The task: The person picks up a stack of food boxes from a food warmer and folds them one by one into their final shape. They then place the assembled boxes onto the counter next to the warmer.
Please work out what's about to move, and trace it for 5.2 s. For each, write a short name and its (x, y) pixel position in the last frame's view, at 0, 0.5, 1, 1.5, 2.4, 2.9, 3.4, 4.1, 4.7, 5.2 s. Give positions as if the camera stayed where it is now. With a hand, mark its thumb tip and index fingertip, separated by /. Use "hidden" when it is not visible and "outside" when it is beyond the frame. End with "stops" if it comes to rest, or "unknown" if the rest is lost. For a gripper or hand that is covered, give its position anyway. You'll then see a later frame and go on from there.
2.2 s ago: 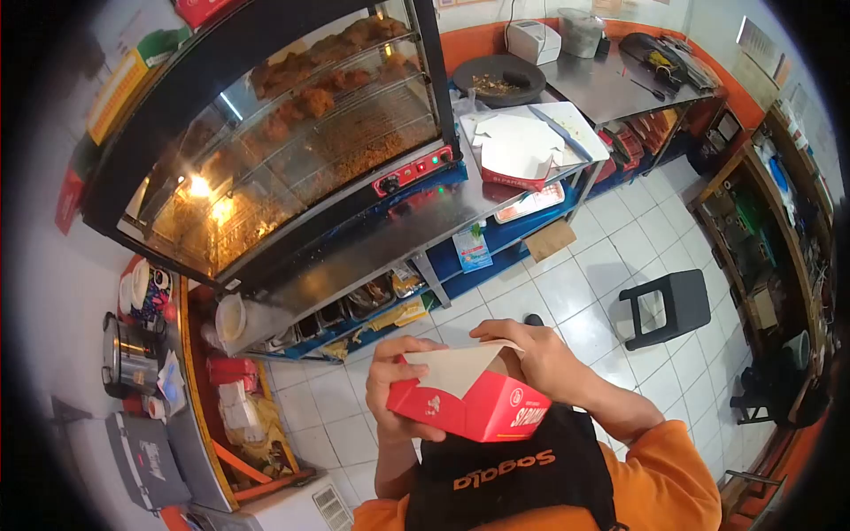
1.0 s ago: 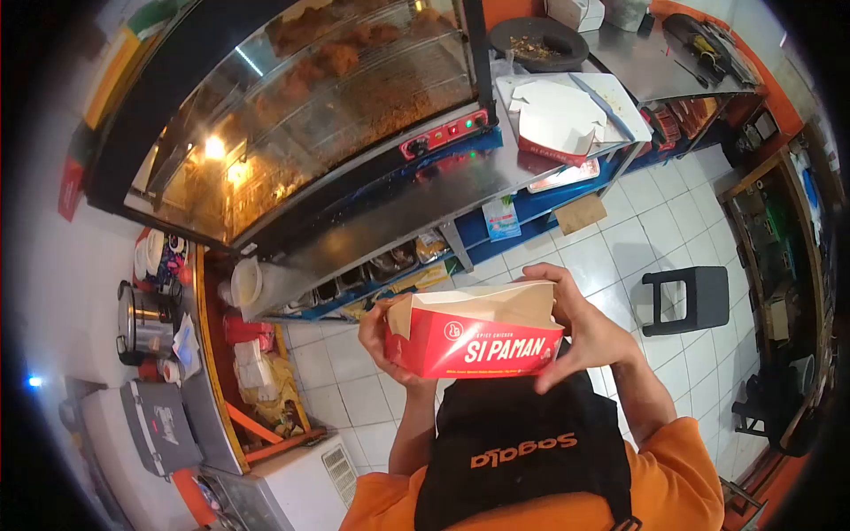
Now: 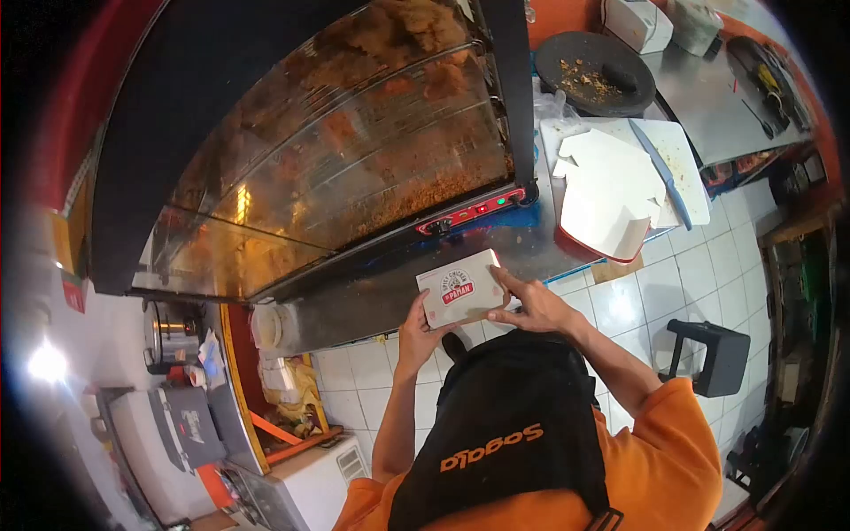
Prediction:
red and white cardboard food box: (462, 289) (465, 286) (463, 278) (462, 276) (455, 268) stops
red and white cardboard food box: (607, 199) (607, 199) (607, 199) (607, 199) (607, 199) (607, 199) (599, 203) (592, 344) (557, 446) (534, 514)
left hand: (453, 322)/(430, 286) (446, 313)/(431, 268) (453, 309)/(453, 277) (442, 301)/(460, 281) (451, 302)/(453, 275) (568, 277)/(582, 253) (605, 248)/(597, 244) (546, 388)/(551, 374) (492, 463)/(504, 452) (493, 526)/(499, 524)
right hand: (496, 304)/(496, 263) (495, 307)/(479, 255) (494, 295)/(470, 275) (498, 286)/(471, 275) (506, 271)/(496, 242) (642, 235)/(649, 235) (621, 250)/(635, 234) (688, 320)/(700, 276) outside/(520, 514) outside

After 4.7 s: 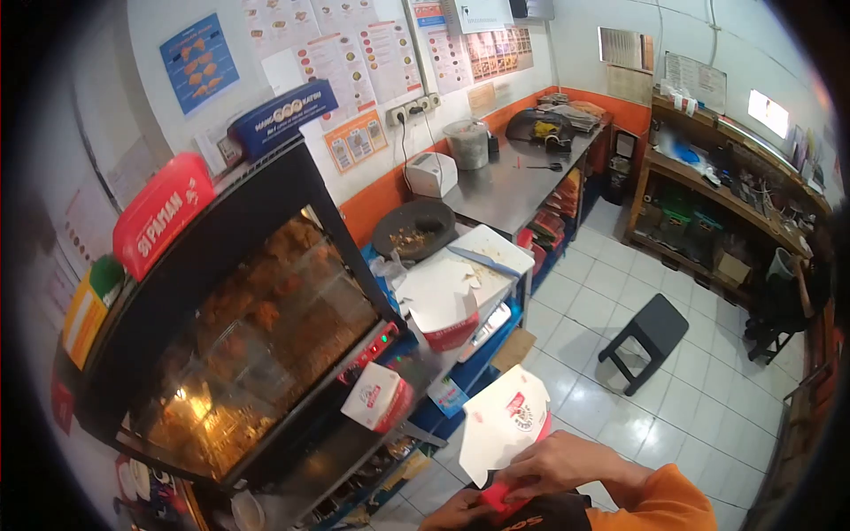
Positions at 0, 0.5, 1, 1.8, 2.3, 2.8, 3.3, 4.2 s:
red and white cardboard food box: (506, 438) (552, 503) (652, 484) (700, 444) (690, 461) (654, 490) (560, 524) (422, 425)
left hand: (488, 504)/(495, 495) outside (626, 513)/(625, 502) (699, 468)/(698, 448) (668, 497)/(671, 469) (662, 506)/(669, 485) outside (374, 484)/(374, 471)
right hand: (515, 493)/(501, 477) (556, 530)/(557, 515) (664, 502)/(662, 488) (728, 410)/(716, 381) (701, 509)/(706, 509) (669, 508)/(678, 500) (624, 482)/(603, 419) (455, 388)/(445, 382)

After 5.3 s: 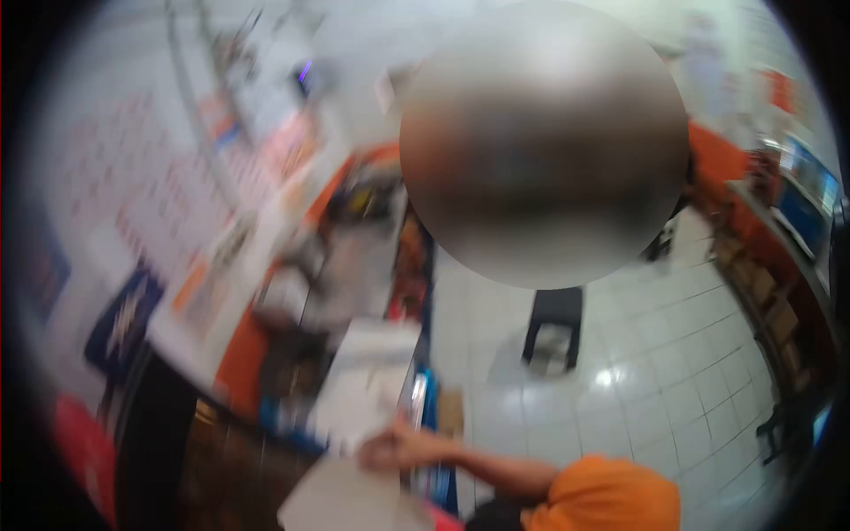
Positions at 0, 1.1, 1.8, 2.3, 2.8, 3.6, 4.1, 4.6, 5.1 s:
red and white cardboard food box: (359, 502) outside outside outside outside outside outside outside outside
left hand: (336, 523)/(318, 511) outside outside outside outside outside outside outside outside
right hand: (367, 460)/(359, 453) (343, 515)/(349, 522) (378, 529)/outside outside outside outside outside outside outside

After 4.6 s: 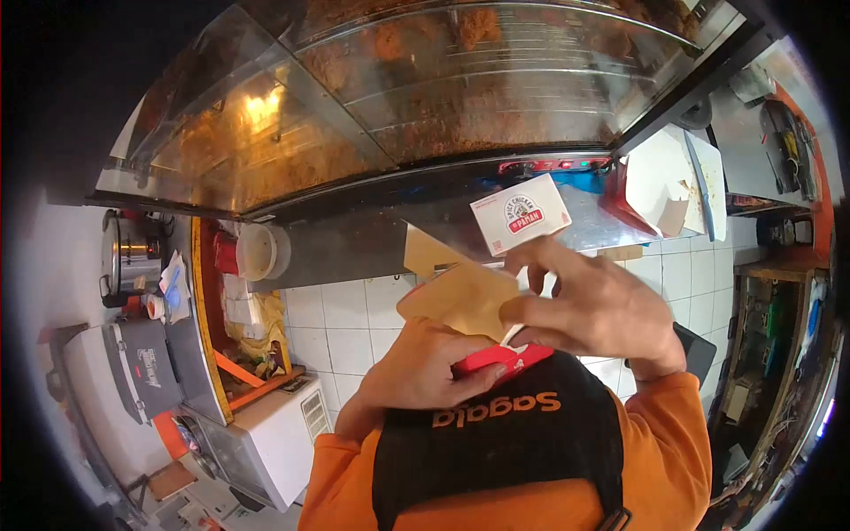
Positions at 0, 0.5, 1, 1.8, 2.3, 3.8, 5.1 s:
red and white cardboard food box: (478, 313) (483, 321) (488, 315) (482, 317) (478, 327) (498, 315) (483, 327)
left hand: (498, 369)/(493, 356) (496, 363)/(493, 351) (498, 364)/(482, 357) (481, 359)/(480, 354) (488, 359)/(483, 358) (501, 354)/(501, 349) (492, 367)/(505, 344)
right hand: (532, 329)/(519, 312) (529, 335)/(502, 338) (527, 324)/(515, 301) (526, 334)/(504, 309) (530, 329)/(471, 329) (539, 334)/(530, 318) (520, 320)/(475, 299)

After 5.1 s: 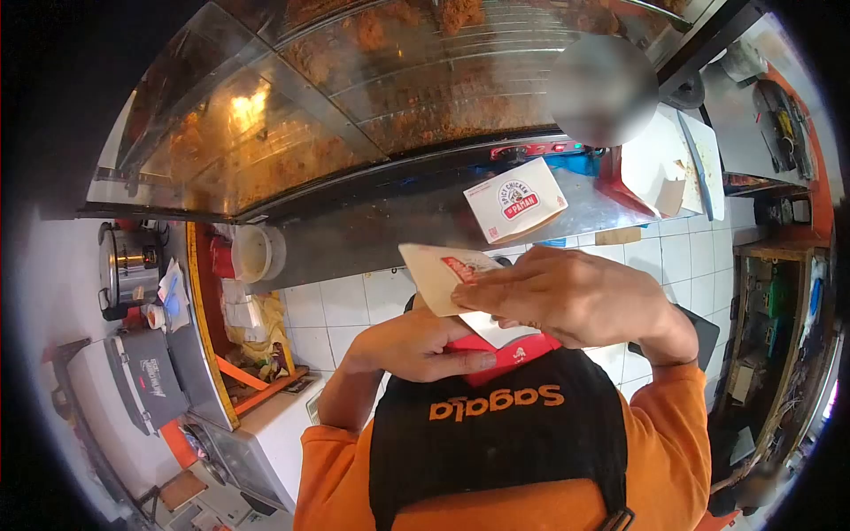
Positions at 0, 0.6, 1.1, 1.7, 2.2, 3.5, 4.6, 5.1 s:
red and white cardboard food box: (481, 316) (490, 314) (489, 318) (495, 320) (491, 310) (483, 306) (470, 319) (513, 297)
left hand: (492, 357)/(505, 332) (501, 345)/(511, 324) (491, 351)/(512, 324) (495, 353)/(509, 326) (501, 353)/(501, 324) (502, 369)/(499, 328) (424, 331)/(407, 246) (431, 375)/(405, 260)
right hand: (519, 306)/(471, 287) (526, 298)/(488, 279) (524, 323)/(490, 292) (535, 326)/(489, 315) (524, 320)/(514, 296) (522, 322)/(500, 287) (516, 358)/(493, 308) (556, 342)/(558, 256)

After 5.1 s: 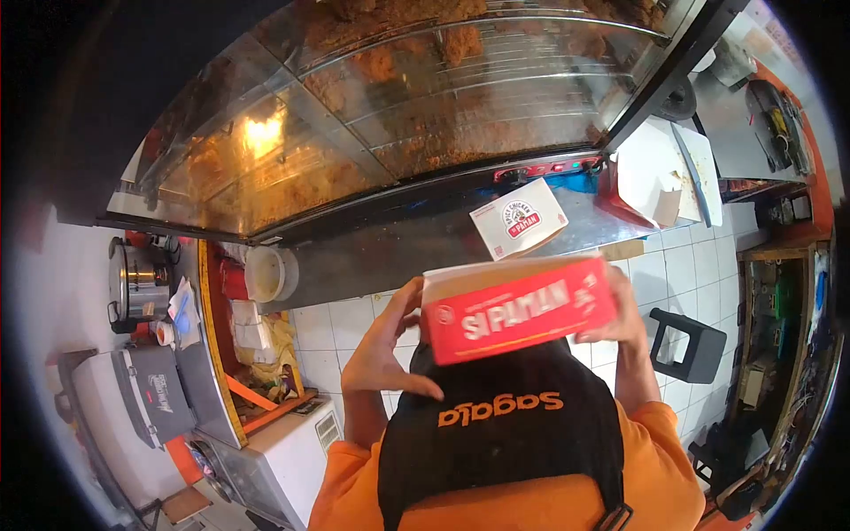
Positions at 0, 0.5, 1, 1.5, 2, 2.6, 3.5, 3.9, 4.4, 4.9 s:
red and white cardboard food box: (518, 308) (521, 270) (512, 279) (505, 281) (504, 273) (535, 270) (396, 253) (404, 255) (410, 254) (411, 252)
left hand: (443, 382)/(417, 275) (490, 368)/(448, 250) (465, 319)/(451, 286) (453, 307)/(426, 298) (445, 286)/(427, 273) (505, 336)/(461, 252) (377, 289)/(364, 261) (394, 289)/(381, 259) (410, 288)/(401, 244) (401, 277)/(407, 248)
right hand: (561, 348)/(558, 267) (592, 229)/(547, 214) (571, 237)/(533, 230) (566, 240)/(530, 235) (565, 242)/(531, 231) (573, 291)/(573, 248) (447, 269)/(421, 254) (434, 274)/(405, 240) (441, 277)/(410, 250) (437, 264)/(407, 252)

